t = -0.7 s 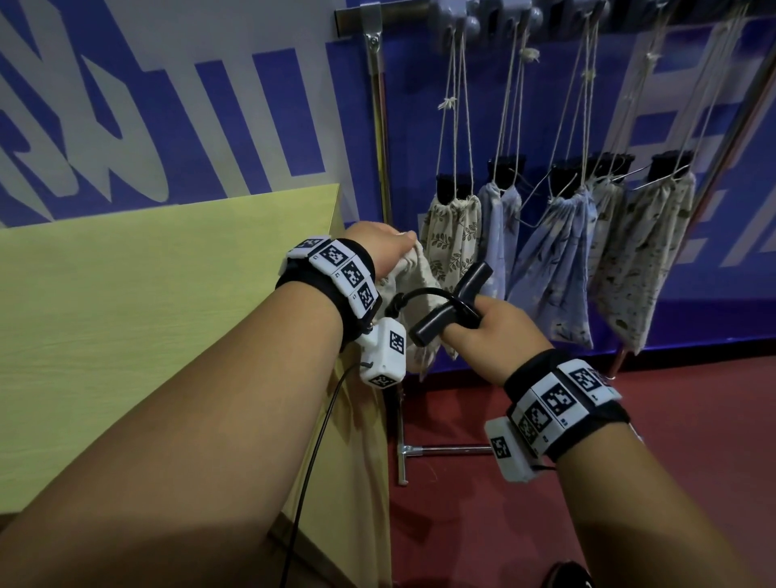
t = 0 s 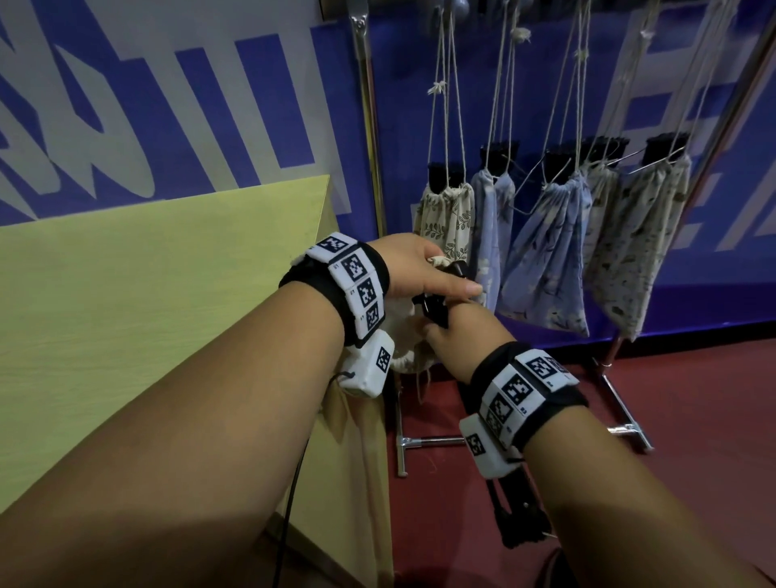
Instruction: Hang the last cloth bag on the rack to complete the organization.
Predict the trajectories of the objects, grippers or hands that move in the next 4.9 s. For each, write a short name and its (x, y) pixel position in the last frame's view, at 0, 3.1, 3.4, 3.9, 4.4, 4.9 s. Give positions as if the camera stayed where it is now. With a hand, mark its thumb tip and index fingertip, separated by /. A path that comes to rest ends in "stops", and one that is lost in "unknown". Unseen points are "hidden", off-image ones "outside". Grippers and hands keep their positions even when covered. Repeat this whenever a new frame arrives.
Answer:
cream leaf-print drawstring bag: (410, 333) (438, 343) (456, 339) (456, 357) (452, 363) (423, 345)
black mini air pump: (467, 390) (445, 294) (442, 304) (421, 325) (422, 312) (428, 294)
left hand: (483, 286)/(448, 280) (387, 244)/(384, 247) (394, 230)/(397, 250) (404, 229)/(423, 237) (411, 237)/(403, 179) (371, 217)/(348, 202)
right hand: (424, 321)/(429, 311) (466, 277)/(476, 304) (474, 273)/(487, 306) (467, 285)/(482, 312) (456, 292)/(480, 314) (491, 305)/(494, 313)

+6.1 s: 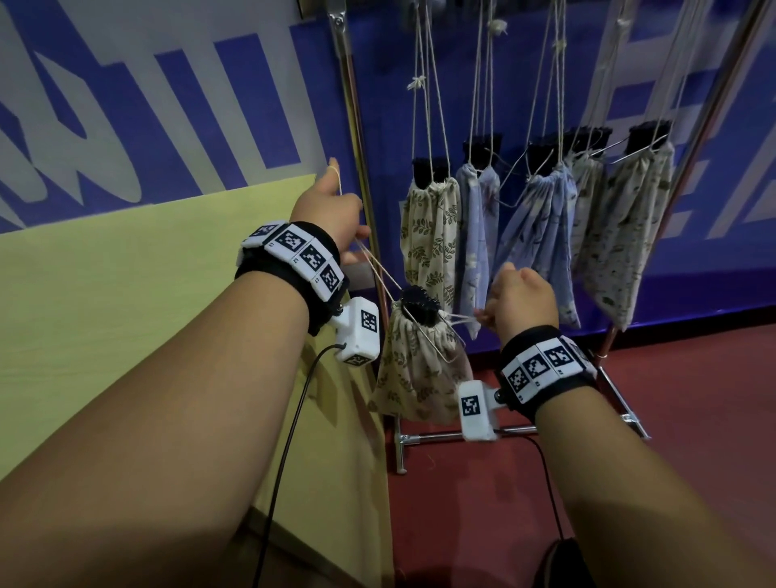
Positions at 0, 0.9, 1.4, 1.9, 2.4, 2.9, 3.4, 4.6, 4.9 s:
cream leaf-print drawstring bag: (420, 366) (429, 398) (410, 397) (430, 429) (426, 413) (510, 446) (470, 445) (591, 393) (709, 347)
black mini air pump: (420, 306) (422, 337) (403, 359) (437, 375) (430, 376) (436, 375) (443, 374) (604, 301) (736, 235)
left hand: (351, 208)/(333, 161) (372, 249)/(406, 234) (405, 273)/(387, 274) (407, 282)/(426, 260) (437, 301)/(446, 289) (449, 319)/(463, 309) (452, 270)/(452, 274) (577, 167)/(564, 196) (715, 104)/(698, 130)
right hand: (506, 266)/(502, 291) (474, 240)/(473, 253) (472, 230)/(476, 244) (469, 230)/(468, 241) (458, 230)/(455, 238) (474, 222)/(473, 236) (471, 245)/(468, 249) (615, 165)/(610, 173) outside/(767, 78)

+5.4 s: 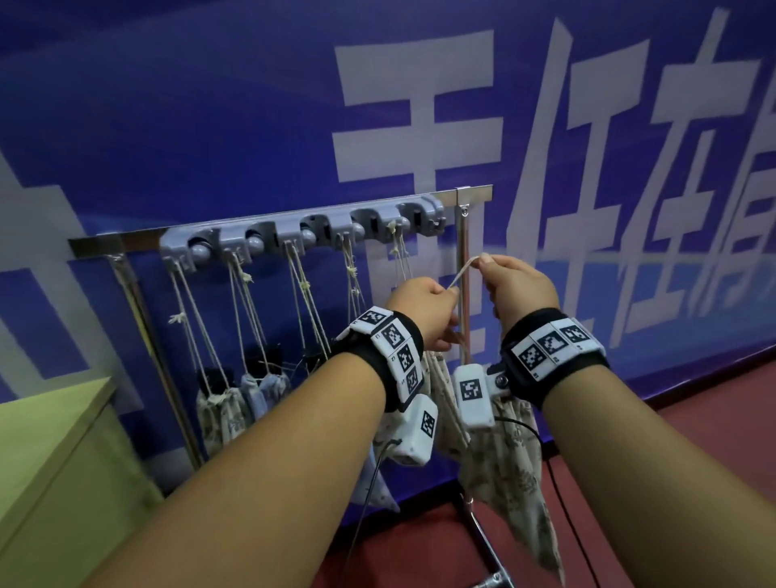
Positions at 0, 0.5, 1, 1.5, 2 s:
cream leaf-print drawstring bag: (507, 473) (517, 484) (544, 468) (535, 445) (464, 376)
black mini air pump: (497, 373) (518, 374) hidden hidden hidden
left hand: (457, 287)/(456, 307) (483, 288)/(483, 308) (523, 260)/(527, 285) (489, 249)/(488, 270) (426, 221)/(436, 234)
right hand: (482, 257)/(471, 260) (507, 259)/(496, 263) (544, 221)/(531, 223) (520, 223)/(508, 230) (459, 200)/(451, 205)

